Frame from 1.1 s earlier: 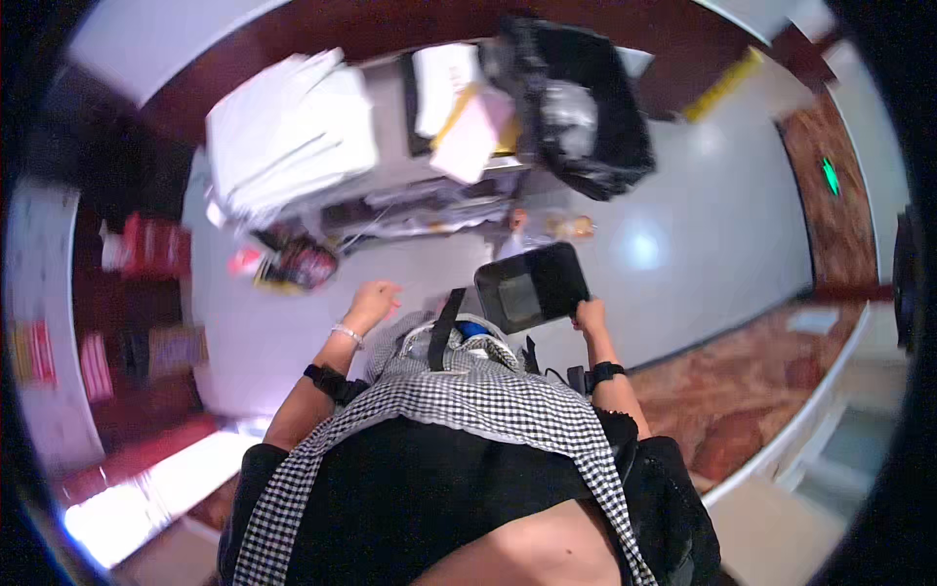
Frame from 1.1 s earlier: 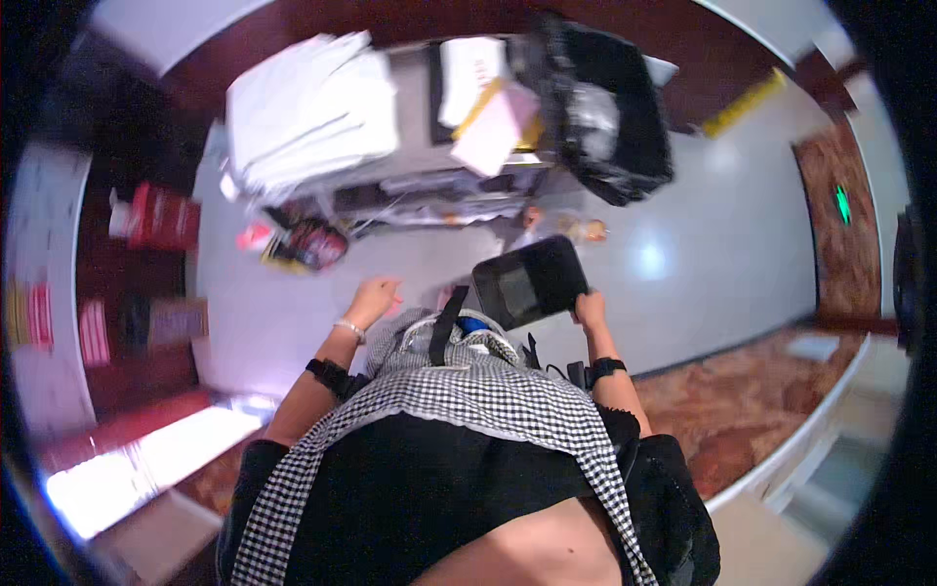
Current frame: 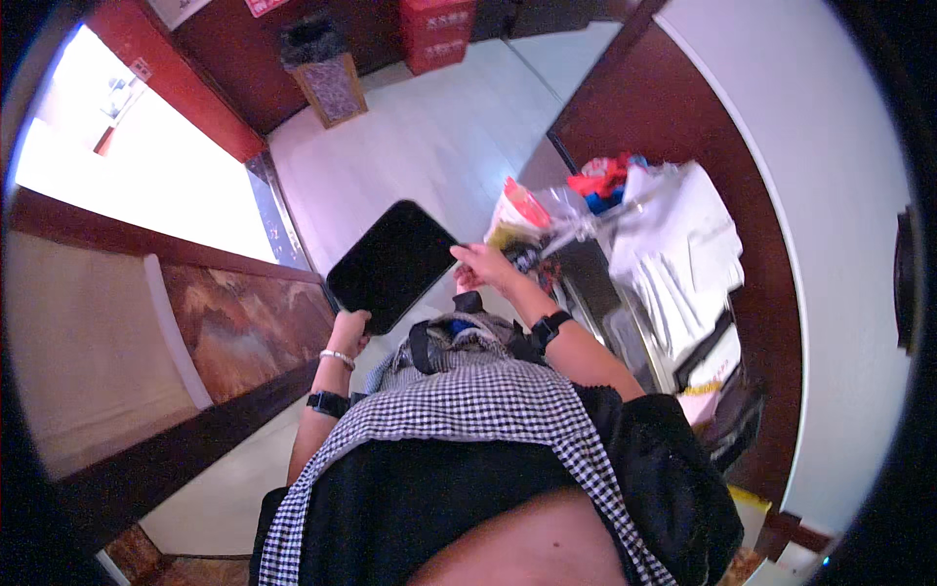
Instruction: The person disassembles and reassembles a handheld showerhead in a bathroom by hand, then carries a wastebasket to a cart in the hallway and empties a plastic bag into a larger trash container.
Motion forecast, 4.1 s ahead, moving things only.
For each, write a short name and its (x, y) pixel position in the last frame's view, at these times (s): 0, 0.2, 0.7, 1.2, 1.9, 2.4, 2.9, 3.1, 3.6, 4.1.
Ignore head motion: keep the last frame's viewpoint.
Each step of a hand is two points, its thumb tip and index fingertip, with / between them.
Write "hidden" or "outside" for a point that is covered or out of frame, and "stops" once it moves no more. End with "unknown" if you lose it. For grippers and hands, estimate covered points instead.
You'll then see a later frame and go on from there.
black rectangular wastebasket: (392, 267) (359, 268) (281, 278) (267, 273) (299, 239) (288, 257) (294, 240) (300, 236) (283, 241) (317, 204)
white paper cup with red print: hidden hidden hidden hidden hidden hidden (507, 300) (503, 313) (505, 272) (508, 214)
left hand: (368, 305)/(366, 314) (344, 311)/(343, 316) (274, 319)/(276, 323) (246, 314)/(245, 319) (267, 277)/(261, 282) (262, 294)/(256, 299) (266, 280)/(261, 285) (270, 275)/(264, 280) (256, 279)/(252, 283) (280, 244)/(274, 251)
right hand: (457, 243)/(456, 254) (483, 239)/(482, 246) (557, 267)/(558, 270) (511, 272)/(515, 270) (505, 293)/(524, 285) (504, 290)/(515, 282) (517, 296)/(524, 291) (512, 310)/(517, 304) (496, 386)/(502, 376) (517, 220)/(511, 222)

